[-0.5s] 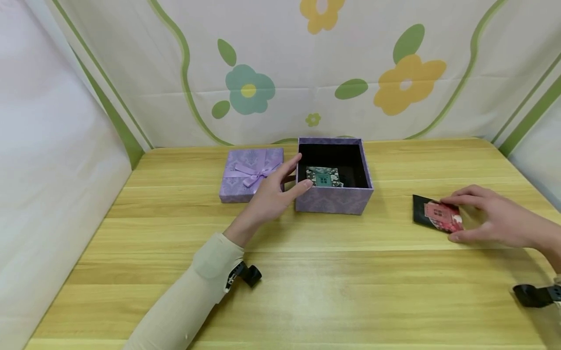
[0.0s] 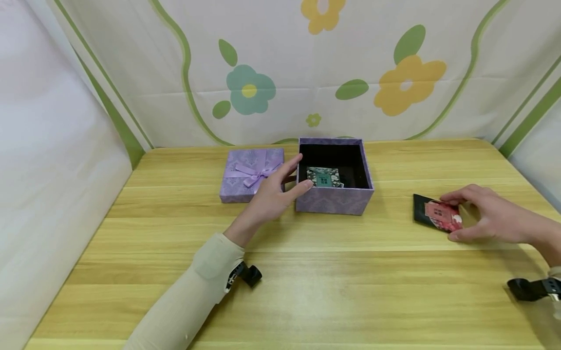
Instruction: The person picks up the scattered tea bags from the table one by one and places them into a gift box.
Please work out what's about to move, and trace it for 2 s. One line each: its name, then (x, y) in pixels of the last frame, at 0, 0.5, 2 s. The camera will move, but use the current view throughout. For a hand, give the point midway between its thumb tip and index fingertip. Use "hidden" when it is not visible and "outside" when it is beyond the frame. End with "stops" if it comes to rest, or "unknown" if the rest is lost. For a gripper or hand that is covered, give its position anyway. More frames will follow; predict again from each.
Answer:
red and black tea bag: (437, 214) (436, 214) (407, 173)
right hand: (447, 220) (446, 220) (417, 179)

